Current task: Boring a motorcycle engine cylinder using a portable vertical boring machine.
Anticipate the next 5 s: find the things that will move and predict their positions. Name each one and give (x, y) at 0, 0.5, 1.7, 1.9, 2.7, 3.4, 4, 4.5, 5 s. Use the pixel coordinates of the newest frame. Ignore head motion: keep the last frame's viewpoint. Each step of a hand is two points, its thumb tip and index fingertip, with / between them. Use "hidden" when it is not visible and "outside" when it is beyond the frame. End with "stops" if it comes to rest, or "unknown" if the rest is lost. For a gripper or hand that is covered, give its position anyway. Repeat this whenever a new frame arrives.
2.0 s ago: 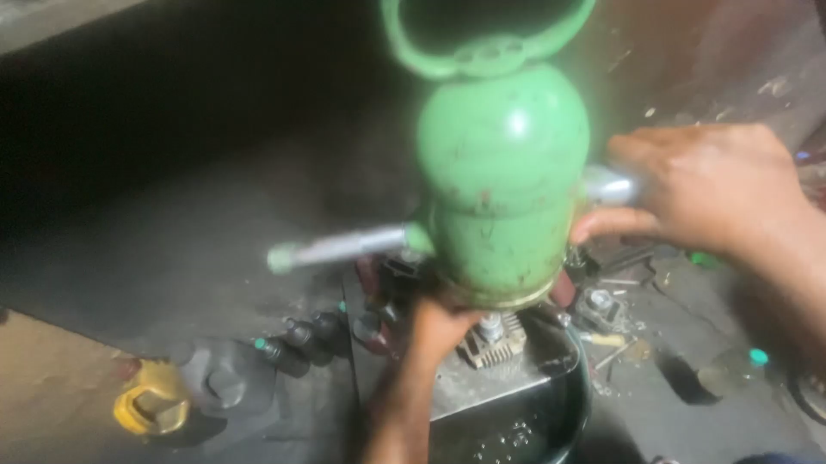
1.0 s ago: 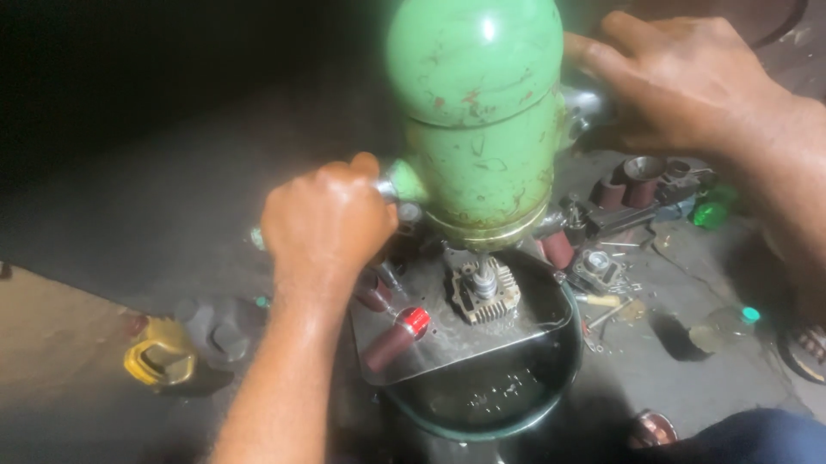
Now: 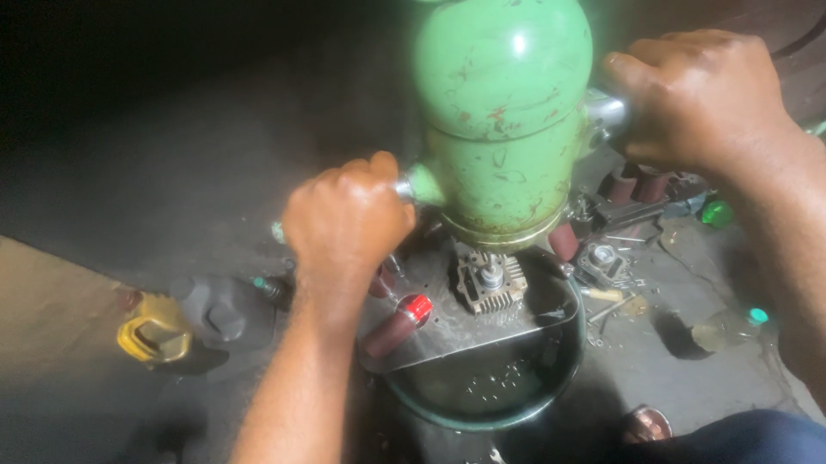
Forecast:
green boring machine with side handles: (501, 122) (508, 139) (509, 112) (517, 110) (503, 142) (499, 181) (511, 168) (505, 129) (508, 132)
left hand: (386, 192)/(379, 188) (392, 196)/(390, 202) (392, 191)/(384, 190) (406, 193)/(390, 186) (377, 192)/(373, 194) (387, 227)/(384, 239) (399, 227)/(397, 227) (391, 194)/(385, 189) (380, 174)/(372, 173)
right hand: (621, 111)/(627, 90) (622, 124)/(626, 96) (620, 111)/(617, 65) (617, 107)/(615, 79) (629, 159)/(628, 105) (628, 180)/(613, 126) (599, 154)/(622, 129) (631, 129)/(618, 92) (629, 159)/(624, 93)

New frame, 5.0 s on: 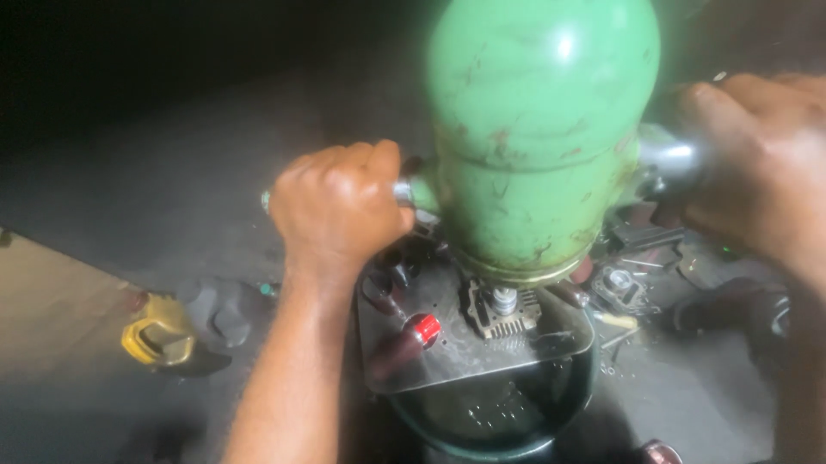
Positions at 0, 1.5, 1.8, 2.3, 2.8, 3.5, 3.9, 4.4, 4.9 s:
green boring machine with side handles: (536, 144) (528, 122) (540, 110) (533, 147) (520, 164) (519, 168) (518, 146) (516, 133) (515, 149)
left hand: (387, 184)/(378, 182) (398, 200)/(392, 197) (400, 190)/(396, 183) (397, 181)/(382, 194) (387, 207)/(384, 210) (396, 221)/(394, 222) (394, 207)/(388, 204) (390, 191)/(381, 190) (382, 197)/(379, 203)
right hand: (671, 182)/(673, 107) (645, 129)/(634, 81) (659, 128)/(643, 65) (662, 176)/(663, 111) (656, 179)/(655, 143) (640, 167)/(626, 135) (628, 145)/(624, 111) (640, 149)/(634, 96) (645, 166)/(637, 106)

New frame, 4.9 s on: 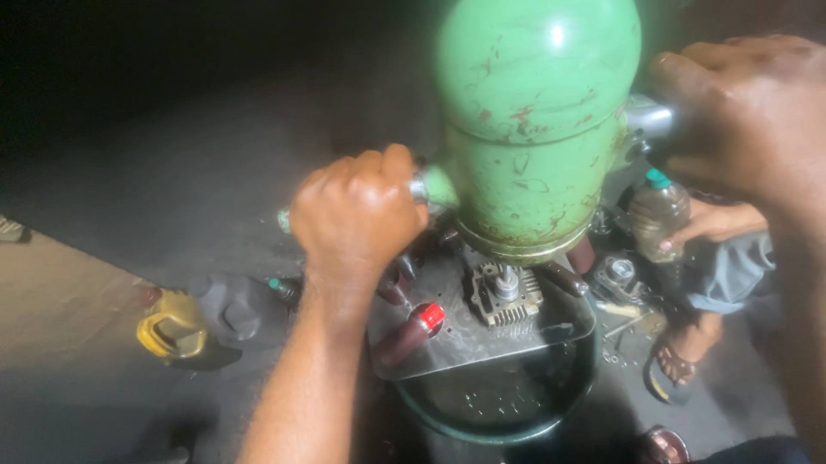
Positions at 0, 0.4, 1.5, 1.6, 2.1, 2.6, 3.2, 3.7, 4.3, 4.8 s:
green boring machine with side handles: (533, 126) (513, 151) (523, 131) (525, 122) (538, 120) (520, 174) (522, 176) (515, 116) (528, 122) (516, 162)
left hand: (392, 180)/(388, 185) (387, 194)/(387, 196) (397, 192)/(390, 190) (398, 190)/(391, 184) (402, 168)/(392, 173) (392, 206)/(391, 210) (407, 226)/(405, 229) (392, 174)/(387, 169) (394, 173)/(394, 179) (396, 197)/(396, 200)
right hand: (671, 144)/(664, 79) (669, 140)/(667, 123) (649, 133)/(642, 98) (659, 133)/(645, 89) (674, 149)/(676, 83) (663, 180)/(661, 149) (625, 160)/(627, 140) (641, 112)/(631, 78) (655, 121)/(651, 76) (649, 150)/(643, 137)

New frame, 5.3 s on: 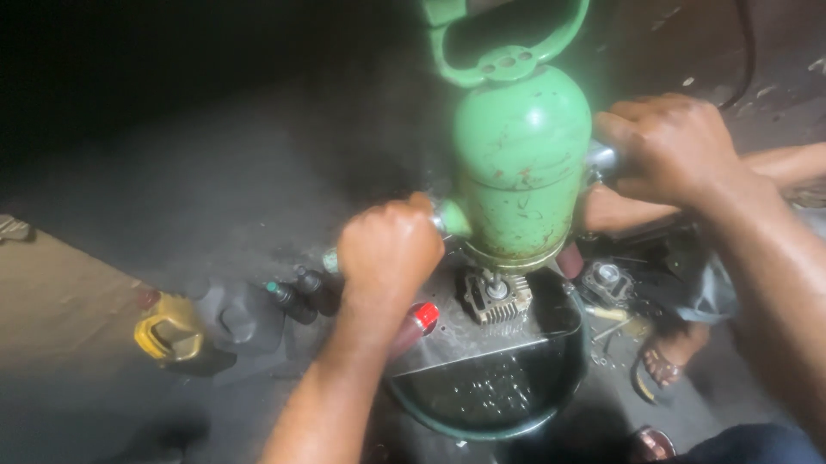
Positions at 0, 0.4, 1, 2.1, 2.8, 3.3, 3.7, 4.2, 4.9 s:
green boring machine with side handles: (519, 174) (514, 129) (521, 128) (529, 158) (521, 122) (513, 154) (525, 173) (514, 120) (515, 137)
left hand: (412, 218)/(413, 221) (401, 180)/(398, 179) (403, 165)/(398, 169) (423, 208)/(423, 208) (414, 163)/(407, 165) (402, 186)/(402, 185) (422, 211)/(424, 213) (411, 172)/(404, 168) (403, 174)/(402, 172)
right hand: (617, 161)/(603, 133) (622, 128)/(616, 100) (642, 150)/(635, 102) (615, 149)/(607, 124) (632, 146)/(629, 101) (628, 160)/(631, 135) (622, 166)/(613, 134) (620, 126)/(607, 93) (628, 140)/(624, 122)

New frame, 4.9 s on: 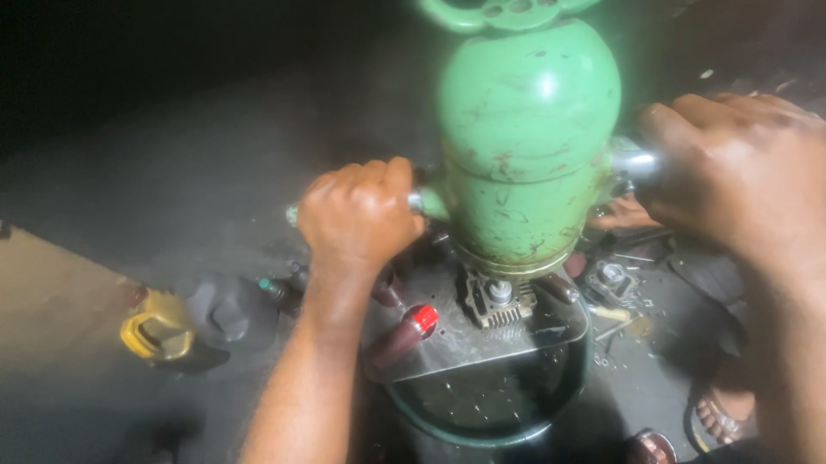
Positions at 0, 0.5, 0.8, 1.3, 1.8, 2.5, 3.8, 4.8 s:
green boring machine with side handles: (527, 157) (536, 185) (526, 143) (534, 143) (533, 176) (540, 138) (557, 137) (612, 107)
left hand: (392, 196)/(391, 196) (414, 227)/(415, 230) (400, 189)/(397, 188) (401, 180)/(398, 185) (401, 206)/(402, 209) (413, 186)/(410, 186) (422, 185)/(418, 190) (511, 162)/(513, 89)
right hand: (665, 164)/(662, 143) (633, 154)/(617, 126) (644, 141)/(631, 109) (666, 162)/(662, 114) (632, 178)/(654, 155) (644, 142)/(650, 110) (640, 162)/(649, 100) (537, 296)/(502, 272)

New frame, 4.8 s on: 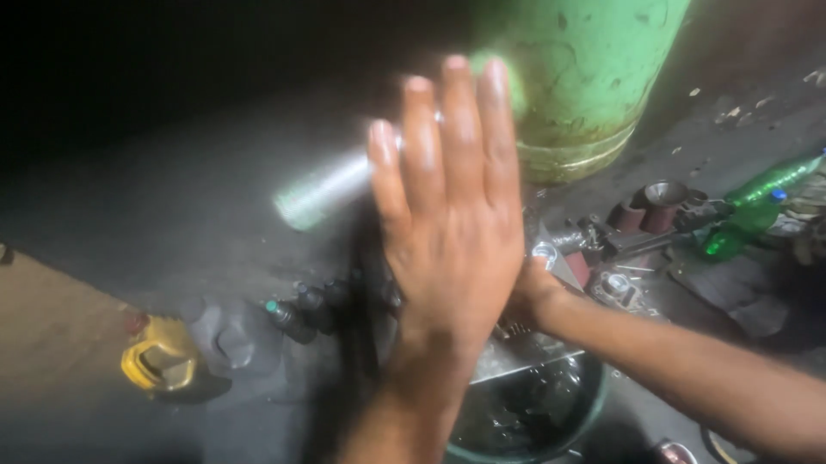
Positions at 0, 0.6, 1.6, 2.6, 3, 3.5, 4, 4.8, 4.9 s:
green boring machine with side handles: (581, 39) (795, 124) stops
finned engine cylinder block: (514, 320) (556, 315) (532, 356) (510, 335) (486, 333) (479, 328) (493, 353) stops
clear plastic bottle with blue cap: hidden hidden hidden (729, 410) (730, 406) (706, 379) (686, 377) (741, 463) (756, 463)
silver piston: (543, 255) (543, 255) (543, 255) (543, 255) (543, 255) (543, 255) (553, 279) (567, 389) (568, 394)
left hand: (491, 153)/(484, 68) (572, 329)/(529, 274) (481, 381)/(468, 373) (516, 350)/(506, 337) (501, 337)/(491, 335) (507, 314)/(501, 312) (537, 285)/(529, 265) (536, 391)/(544, 354) (540, 395)/(546, 354)
right hand: (543, 311)/(504, 286) (564, 301)/(551, 278) (567, 243)/(580, 223) (688, 384)/(681, 364) (687, 386)/(677, 367) (664, 361)/(654, 341) (670, 373)/(676, 322) (703, 445)/(680, 391) (714, 436)/(696, 406)

